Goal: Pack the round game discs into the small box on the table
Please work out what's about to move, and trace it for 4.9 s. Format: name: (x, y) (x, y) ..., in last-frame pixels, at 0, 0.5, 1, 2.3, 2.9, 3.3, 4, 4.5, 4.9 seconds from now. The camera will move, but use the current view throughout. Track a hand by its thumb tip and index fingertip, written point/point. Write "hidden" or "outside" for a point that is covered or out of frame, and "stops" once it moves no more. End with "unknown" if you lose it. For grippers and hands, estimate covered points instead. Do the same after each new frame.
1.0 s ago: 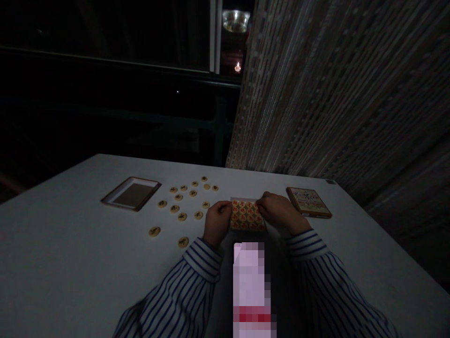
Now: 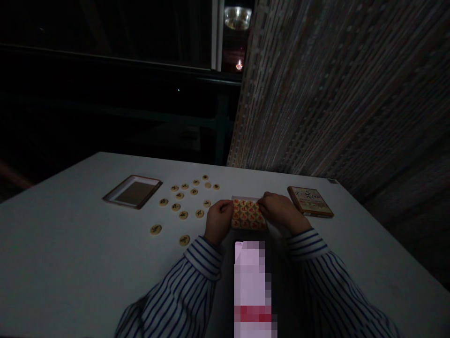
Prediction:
right hand: (262, 205)/(263, 207) (261, 205)/(263, 208) (265, 206)/(263, 208) (265, 212)/(259, 212) (264, 205)/(259, 204) (270, 211)/(266, 205) (268, 220)/(259, 214) stops

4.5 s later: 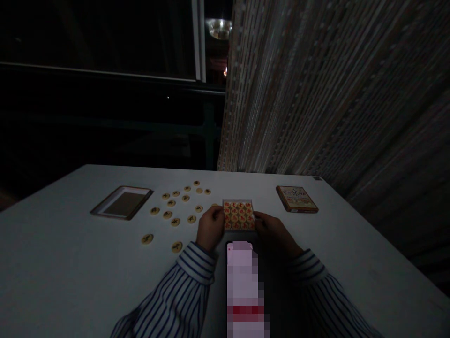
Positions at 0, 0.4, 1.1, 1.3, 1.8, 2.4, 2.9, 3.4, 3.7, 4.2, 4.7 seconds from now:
round wooden game disc: (192, 219) (192, 219) (192, 219) (192, 219) (192, 219) (192, 219) (192, 219) hidden hidden hidden (204, 211)
left hand: (223, 212)/(226, 210) (223, 212)/(226, 210) (222, 212)/(224, 209) (222, 212)/(224, 209) (225, 214)/(226, 213) (220, 216)/(220, 216) (221, 218)/(222, 218) (193, 204)/(194, 201) (194, 219)/(194, 211) (196, 217)/(198, 209) (206, 212)/(209, 204)
right hand: (257, 221)/(248, 213) (256, 221)/(248, 213) (257, 220)/(252, 212) (257, 217)/(253, 212) (258, 216)/(254, 212) (260, 215)/(254, 213) (258, 215)/(253, 214) (260, 212)/(255, 208) (240, 201)/(234, 202) (226, 205)/(223, 203) (239, 206)/(236, 209)

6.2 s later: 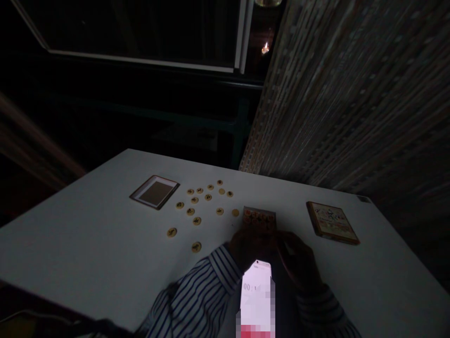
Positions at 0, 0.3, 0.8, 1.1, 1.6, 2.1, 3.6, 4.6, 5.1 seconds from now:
left hand: (269, 239)/(272, 237) (273, 243)/(274, 237) (267, 239)/(270, 237) (265, 238)/(266, 234) (263, 236)/(265, 234) (265, 237)/(265, 234) (243, 223)/(242, 216) stops

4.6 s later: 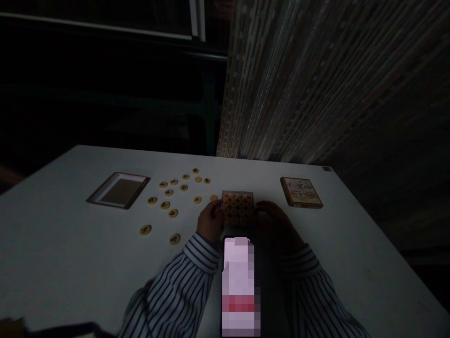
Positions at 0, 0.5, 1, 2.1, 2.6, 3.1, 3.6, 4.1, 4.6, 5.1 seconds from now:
left hand: (222, 210)/(224, 201) (222, 210)/(223, 201) (222, 211)/(223, 201) (222, 211)/(224, 203) (222, 211)/(224, 203) (222, 211)/(224, 203) (221, 211)/(224, 203) (222, 211)/(224, 203) (224, 210)/(225, 204) (210, 215)/(210, 208)
right hand: (257, 220)/(254, 210) (255, 220)/(252, 213) (253, 224)/(250, 213) (252, 225)/(250, 211) (252, 224)/(248, 214) (252, 223)/(249, 214) (253, 224)/(251, 212) (266, 211)/(262, 209) (265, 209)/(263, 211) (265, 206)/(264, 211)

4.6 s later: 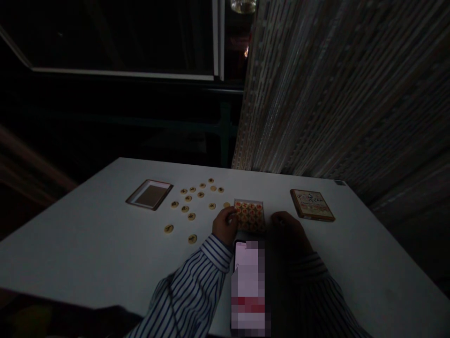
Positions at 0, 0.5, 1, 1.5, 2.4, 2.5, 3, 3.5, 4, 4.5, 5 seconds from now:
round wooden game disc: (191, 216) (191, 216) (191, 216) (191, 216) (191, 215) (191, 215) (192, 216) (190, 213) (191, 210) (187, 206) (187, 209)
left hand: (236, 217)/(237, 211) (224, 218)/(224, 213) (181, 203)/(182, 200) (182, 210)/(182, 206) (192, 217)/(193, 210) (192, 218)/(194, 210) (193, 220)/(195, 213) (193, 215)/(191, 208) (195, 212)/(190, 205) (187, 208)/(186, 203) (192, 212)/(188, 205)
right hand: (274, 218)/(272, 220) (274, 215)/(273, 220) (273, 209)/(271, 211) (241, 206)/(239, 205) (211, 208)/(207, 204) (213, 209)/(209, 205) (220, 213)/(216, 208) (221, 214)/(217, 208) (222, 214)/(217, 208) (224, 215)/(218, 208) (236, 214)/(228, 208)

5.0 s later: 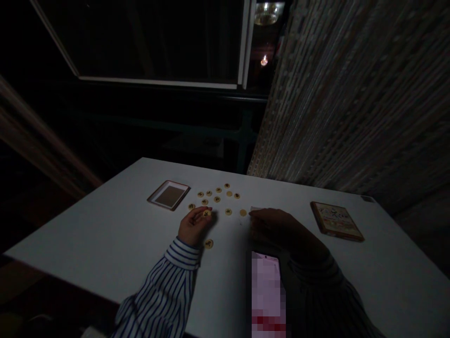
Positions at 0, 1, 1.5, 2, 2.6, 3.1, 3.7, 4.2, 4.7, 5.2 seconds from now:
round wooden game disc: (207, 213) (248, 205) (258, 219) (262, 224) (263, 222) (263, 221) stops
left hand: (212, 217)/(207, 209) (252, 210)/(245, 203) (260, 226)/(256, 217) (264, 232)/(262, 221) (266, 232)/(262, 224) (263, 230)/(260, 222) (261, 224)/(259, 220) (260, 223)/(259, 219) (259, 222)/(259, 220) (259, 222)/(258, 222)
right hand: (257, 224)/(248, 216) (274, 216)/(265, 207) (276, 217)/(271, 217) (270, 226)/(268, 226) (269, 228)/(264, 223) (270, 225)/(263, 219) (270, 225)/(262, 219) (269, 225)/(261, 219) (268, 226)/(261, 222) (267, 229)/(261, 224)

